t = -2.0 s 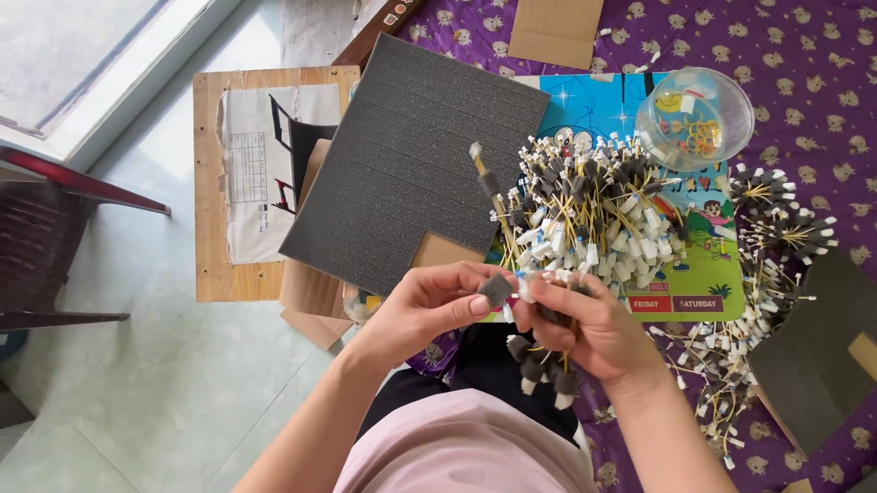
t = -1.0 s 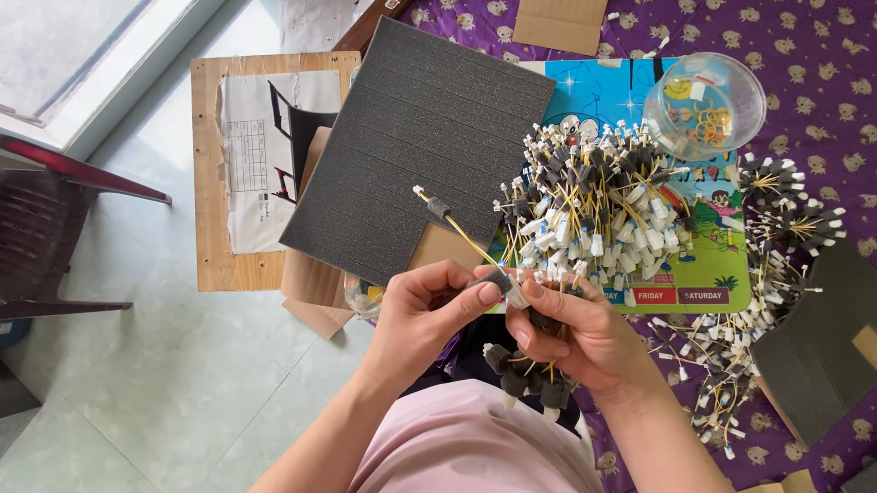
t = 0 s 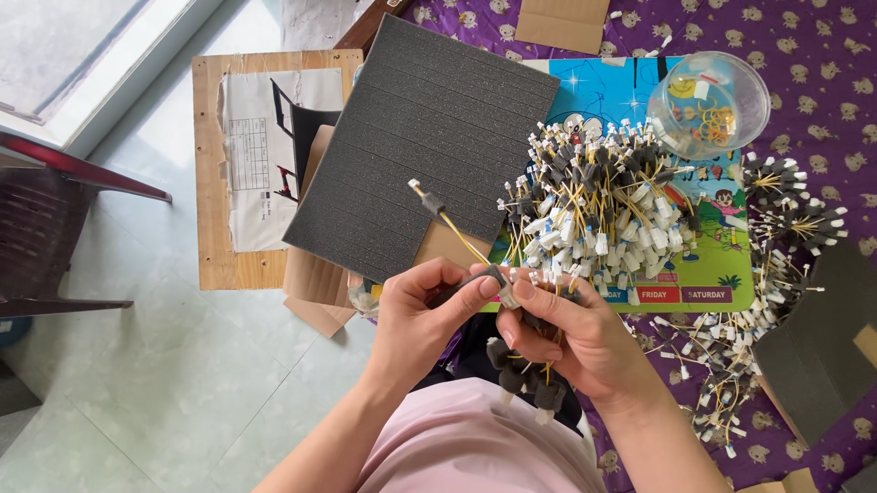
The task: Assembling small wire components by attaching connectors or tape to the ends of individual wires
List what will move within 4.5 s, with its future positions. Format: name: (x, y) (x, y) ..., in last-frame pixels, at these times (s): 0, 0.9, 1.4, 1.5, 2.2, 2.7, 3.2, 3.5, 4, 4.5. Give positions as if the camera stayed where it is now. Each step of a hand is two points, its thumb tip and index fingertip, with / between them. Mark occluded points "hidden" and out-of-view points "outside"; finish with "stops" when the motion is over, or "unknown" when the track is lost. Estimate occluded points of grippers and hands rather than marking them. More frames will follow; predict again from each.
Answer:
bunch of foam-wrapped wires: (536, 351) (540, 341) (542, 336) (546, 334) (562, 335) (565, 327) (548, 331) (556, 327) (548, 332) (539, 346)
yellow wire with white connectors: (462, 237) (454, 249) (438, 251) (447, 249) (446, 348) (507, 295) (452, 261) (428, 267) (426, 309) (420, 331)
gray foam strip: (488, 279) (476, 278) (489, 278) (499, 273) (468, 297) (495, 295) (498, 280) (484, 275) (483, 294) (489, 305)
left hand: (495, 283)/(479, 299) (500, 281)/(482, 293) (493, 268)/(497, 263) (491, 272)/(480, 224) (447, 257)/(449, 241) (507, 327)/(507, 323) (486, 301)/(493, 293) (488, 320)/(490, 246) (476, 319)/(474, 257) (488, 332)/(480, 279)
right hand: (520, 284)/(483, 284) (507, 292)/(496, 283) (493, 289)/(492, 275) (515, 285)/(506, 271) (502, 336)/(501, 331) (513, 291)/(526, 305) (525, 288)/(520, 281) (501, 310)/(507, 286) (497, 304)/(503, 297) (515, 290)/(515, 304)

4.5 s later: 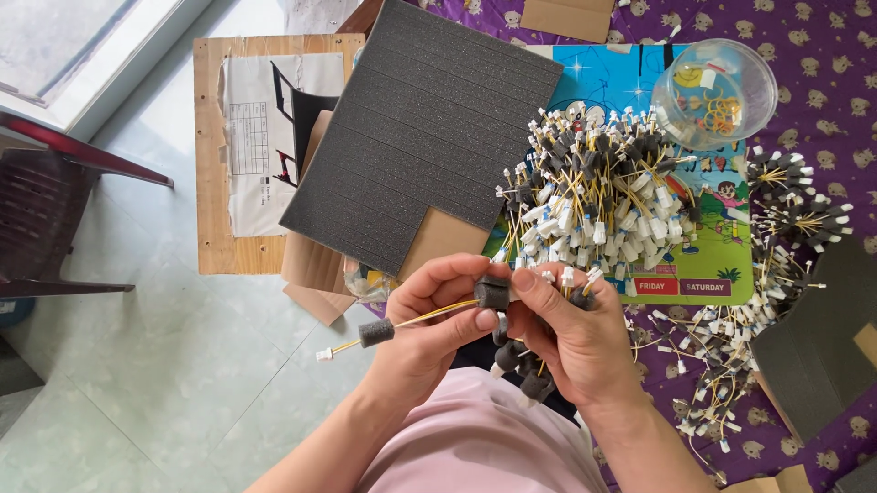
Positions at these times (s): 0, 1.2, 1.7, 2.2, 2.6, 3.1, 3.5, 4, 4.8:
bunch of foam-wrapped wires: (541, 336) (490, 296) (477, 282) (527, 331) (626, 251) (632, 251) (552, 311) (546, 338) (555, 317)
gray foam strip: hidden hidden (346, 183) (399, 246) (450, 307) (453, 296) (489, 277) (467, 259) (444, 328)
left hand: (490, 319)/(484, 266) (484, 236)/(480, 216) (306, 184)/(274, 161) (478, 295)/(477, 244) (453, 300)/(450, 308) (453, 299)/(451, 299) (499, 277)/(492, 278) (467, 255)/(463, 262) (449, 312)/(443, 336)
right hand: (519, 278)/(518, 293) (478, 299)/(467, 287) (461, 287)/(453, 272) (492, 313)/(479, 287) (603, 243)/(596, 234) (610, 226)/(612, 224) (515, 279)/(517, 258) (528, 279)/(510, 272) (562, 254)/(557, 241)

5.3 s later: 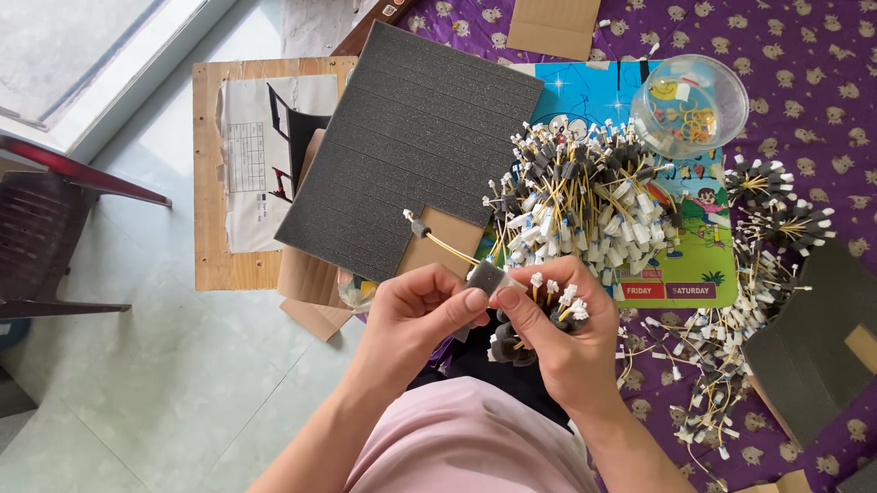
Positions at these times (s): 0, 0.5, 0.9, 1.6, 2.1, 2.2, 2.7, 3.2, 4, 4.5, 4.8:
bunch of foam-wrapped wires: (537, 322) (533, 324) (521, 326) (536, 348) (552, 320) (548, 321) (539, 331) (534, 331) (523, 348) (536, 315) (537, 321)
gray foam strip: (484, 281) (473, 279) (477, 276) (453, 305) (487, 296) (492, 293) (480, 277) (472, 291) (467, 310) (507, 358) hidden
yellow wire with white connectors: (454, 251) (451, 245) (441, 262) (430, 359) (455, 277) (452, 268) (425, 264) (410, 289) (396, 333) (505, 293) hidden
left hand: (481, 297)/(467, 312) (477, 285)/(446, 313) (473, 293)/(470, 264) (432, 261)/(439, 248) (493, 346)/(489, 351) (493, 344)/(491, 351) (491, 342)/(502, 290) (475, 324)/(485, 274) (473, 337)/(485, 286) (499, 347)/(474, 361) (513, 332)/(486, 350)
right hand: (503, 293)/(516, 288) (484, 309)/(498, 293) (494, 299)/(505, 295) (486, 349)/(490, 343) (508, 293)/(524, 295) (515, 288)/(534, 291) (497, 322)/(509, 307) (489, 316)/(499, 310) (490, 305)/(500, 324) (565, 266)/(517, 247) (515, 265)/(511, 265)

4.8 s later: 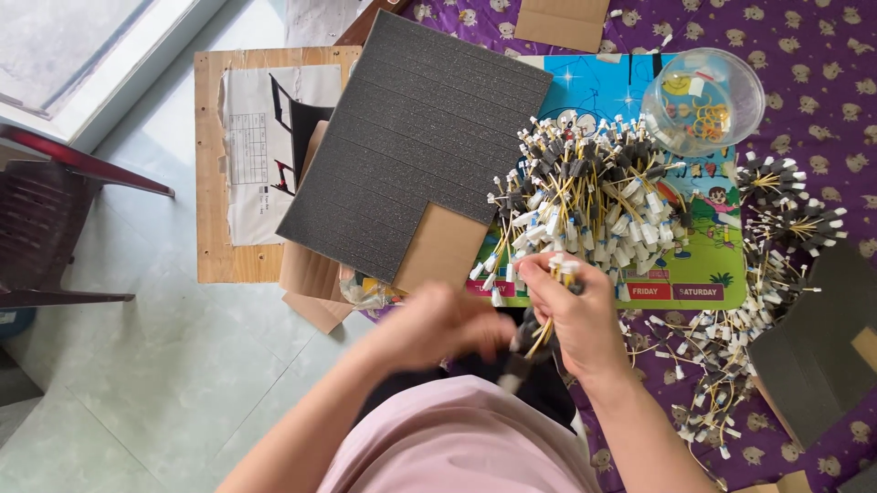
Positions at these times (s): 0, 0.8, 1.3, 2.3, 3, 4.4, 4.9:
bunch of foam-wrapped wires: (543, 322) (508, 276) (501, 322) (557, 245) (517, 338) stops
gray foam strip: hidden (436, 189) (453, 263) (446, 281) (430, 230) (472, 264) (474, 261)
yellow wire with white connectors: hidden hidden hidden hidden (428, 220) (437, 244) (436, 248)
left hand: (519, 334)/(491, 350) (417, 182)/(414, 153) (460, 263)/(464, 238) (438, 294)/(437, 294) (442, 220)/(449, 218) (463, 270)/(459, 283) (468, 265)/(465, 285)
right hand: (521, 264)/(517, 264) (491, 259)/(496, 212) (470, 299)/(450, 253) (521, 218)/(533, 227) (476, 306)/(468, 281) (489, 285)/(485, 278) (492, 280)/(487, 275)

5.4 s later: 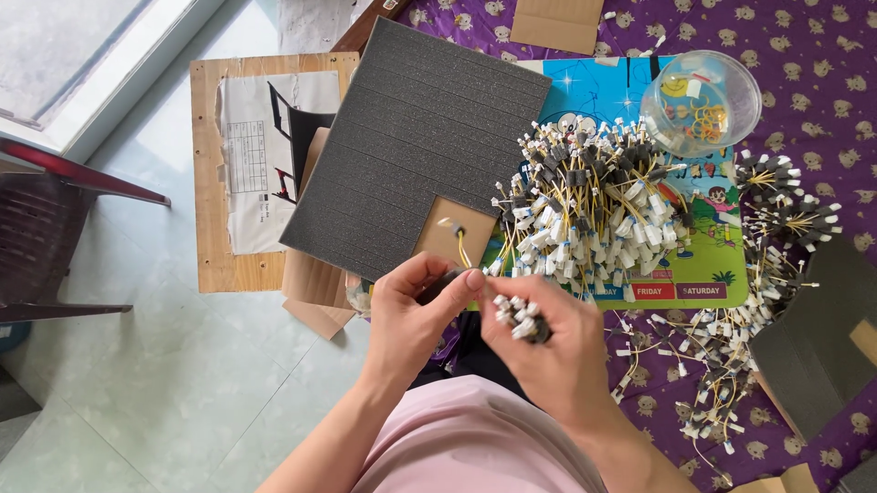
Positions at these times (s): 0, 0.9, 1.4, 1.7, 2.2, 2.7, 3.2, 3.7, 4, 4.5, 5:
bunch of foam-wrapped wires: (522, 319) (544, 357) (540, 348) (547, 338) (547, 340) (545, 327) (533, 350) (538, 351) (530, 354) (529, 326) (508, 286)
gray foam strip: (445, 283) (476, 320) (469, 289) (481, 302) (503, 278) (484, 285) (477, 297) (472, 306) (467, 311) hidden hidden
yellow wire with white connectors: (463, 255) (440, 359) (456, 337) (504, 289) (448, 273) (435, 267) (414, 310) (398, 348) (404, 328) (515, 326) hidden
left hand: (478, 275)/(460, 294) (451, 289)/(472, 275) (459, 282)/(458, 234) (492, 324)/(493, 302) (477, 337)/(512, 327) (479, 329)/(489, 262) (481, 326)/(480, 276) (479, 328)/(478, 289) (476, 330)/(470, 287) (519, 378)/(494, 360) (483, 225)/(483, 201)
right hand: (478, 307)/(481, 297) (511, 336)/(500, 332) (507, 309)/(517, 310) (516, 283)/(534, 298) (537, 285)/(539, 295) (507, 314)/(511, 307) (505, 295)/(514, 305) (502, 312)/(500, 307) (499, 306)/(497, 309) (501, 280)/(510, 252) (479, 251)/(478, 235)

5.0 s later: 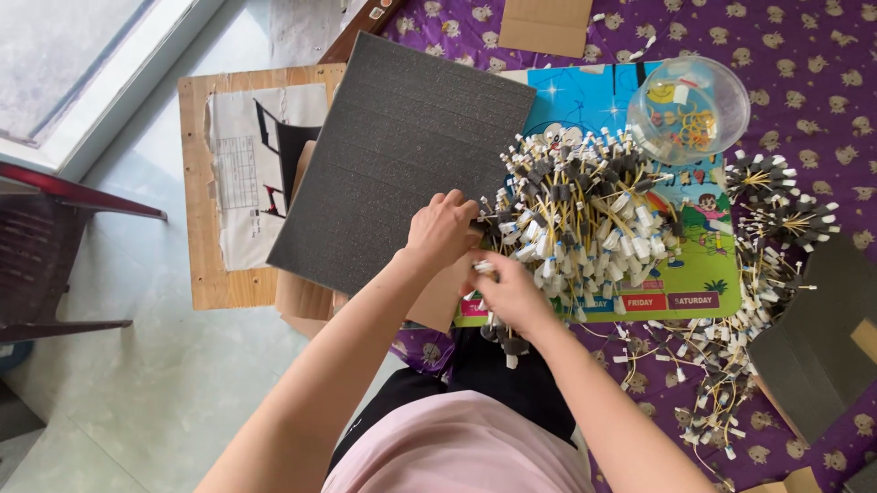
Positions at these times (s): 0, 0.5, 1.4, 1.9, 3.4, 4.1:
bunch of foam-wrapped wires: (496, 308) (465, 287) (566, 266) (524, 358) (533, 354) (531, 370)
gray foam strip: hidden (413, 188) (413, 281) (447, 306) (468, 309) (468, 312)
yellow wire with white connectors: hidden hidden hidden (481, 231) (449, 252) (463, 249)
left hand: (472, 243)/(471, 219) (391, 176)/(385, 139) (400, 277)/(380, 234) (469, 307)/(464, 258) (467, 321)/(469, 346) (473, 317)/(462, 350)
right hand: (466, 274)/(465, 256) (468, 294)/(471, 252) (544, 259)/(547, 251) (507, 282)/(500, 281) (492, 329)/(505, 324) (477, 353)/(491, 341)

